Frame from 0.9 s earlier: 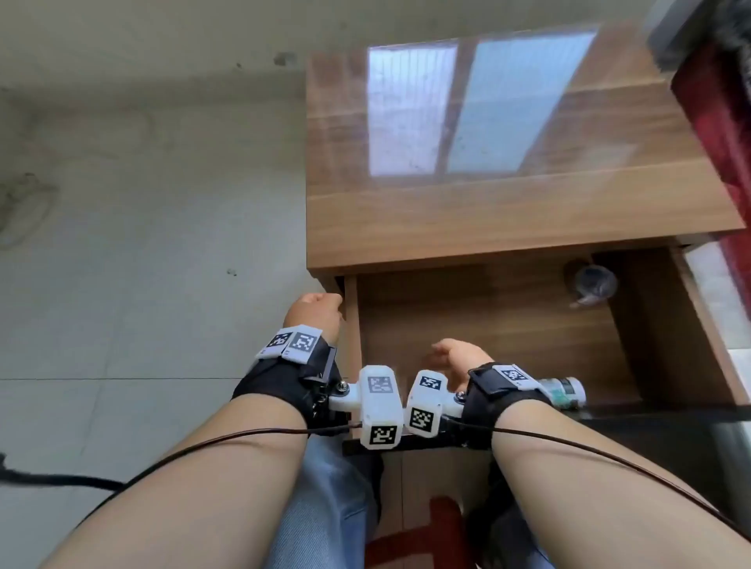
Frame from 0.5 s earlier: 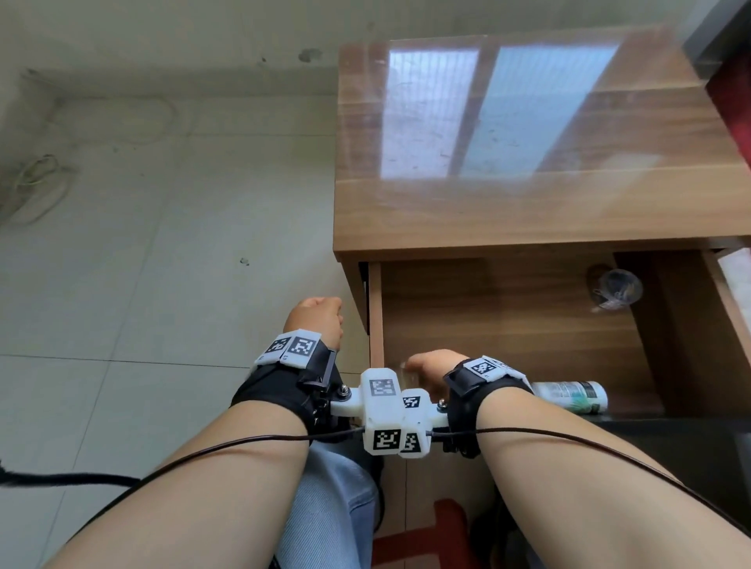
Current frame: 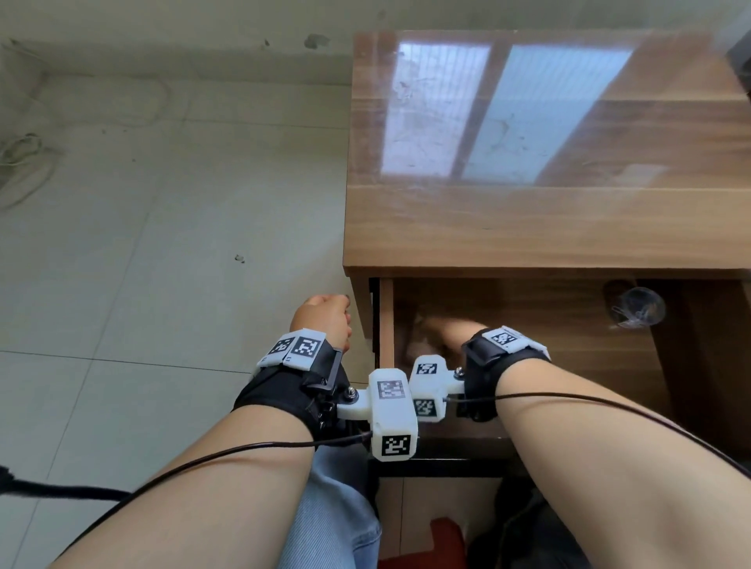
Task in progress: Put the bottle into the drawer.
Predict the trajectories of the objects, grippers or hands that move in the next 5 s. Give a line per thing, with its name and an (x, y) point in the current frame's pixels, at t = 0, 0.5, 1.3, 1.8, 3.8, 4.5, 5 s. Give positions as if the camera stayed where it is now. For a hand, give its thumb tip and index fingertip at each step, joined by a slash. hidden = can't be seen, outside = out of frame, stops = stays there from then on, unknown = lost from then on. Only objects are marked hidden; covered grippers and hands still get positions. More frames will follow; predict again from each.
small pink-capped bottle: (419, 334) (417, 295) (412, 292) stops
white bottle with green label: hidden hidden hidden hidden (490, 435) (449, 318) (440, 313)
left hand: (344, 301)/(352, 301) (344, 298)/(352, 297) (352, 289)/(363, 290) (386, 303)/(397, 307) (384, 298)/(393, 304) (373, 305)/(381, 309) (375, 297)/(382, 305)
right hand: (421, 319)/(423, 346) (428, 284)/(416, 289) (449, 319)/(455, 303) (557, 402)/(564, 396) (535, 394)/(556, 406) (439, 336)/(455, 348) (425, 327)/(453, 318)

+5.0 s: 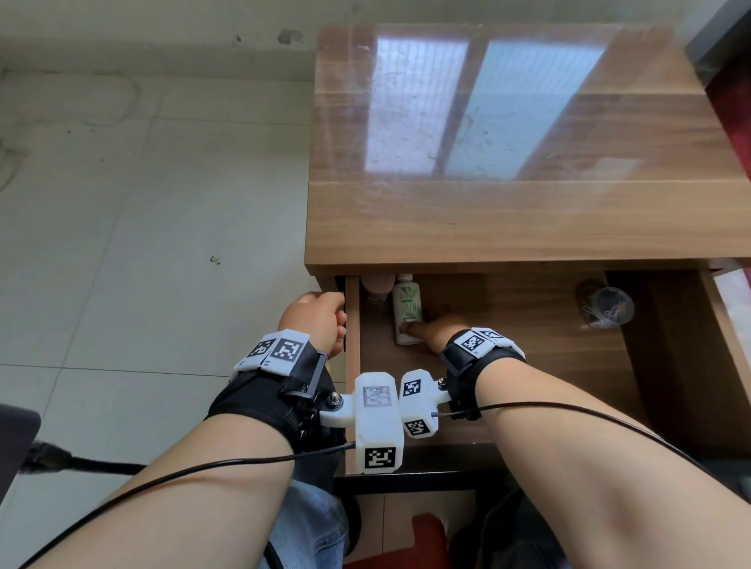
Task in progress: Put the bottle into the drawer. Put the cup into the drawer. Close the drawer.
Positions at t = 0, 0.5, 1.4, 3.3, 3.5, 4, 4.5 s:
white bottle with green label: (407, 310) (425, 312) (425, 312) (425, 312) (425, 312) (425, 312) hidden
clear plastic cup: (608, 307) (608, 307) (497, 291) (513, 415) (513, 415) hidden hidden
wooden drawer with black front: (542, 366) (542, 366) (542, 366) (552, 384) (550, 377) (525, 319) (522, 284)
left hand: (340, 296)/(345, 303) (362, 287)/(370, 293) (366, 281)/(374, 287) (347, 414)/(366, 448) (356, 403)/(371, 434) (371, 293)/(383, 300) (368, 259)/(379, 269)
right hand: (397, 324)/(426, 314) (521, 334)/(526, 333) (462, 322)/(481, 284) (592, 457)/(586, 445) (580, 440)/(573, 428) (545, 334)/(539, 332) (531, 268)/(527, 252)

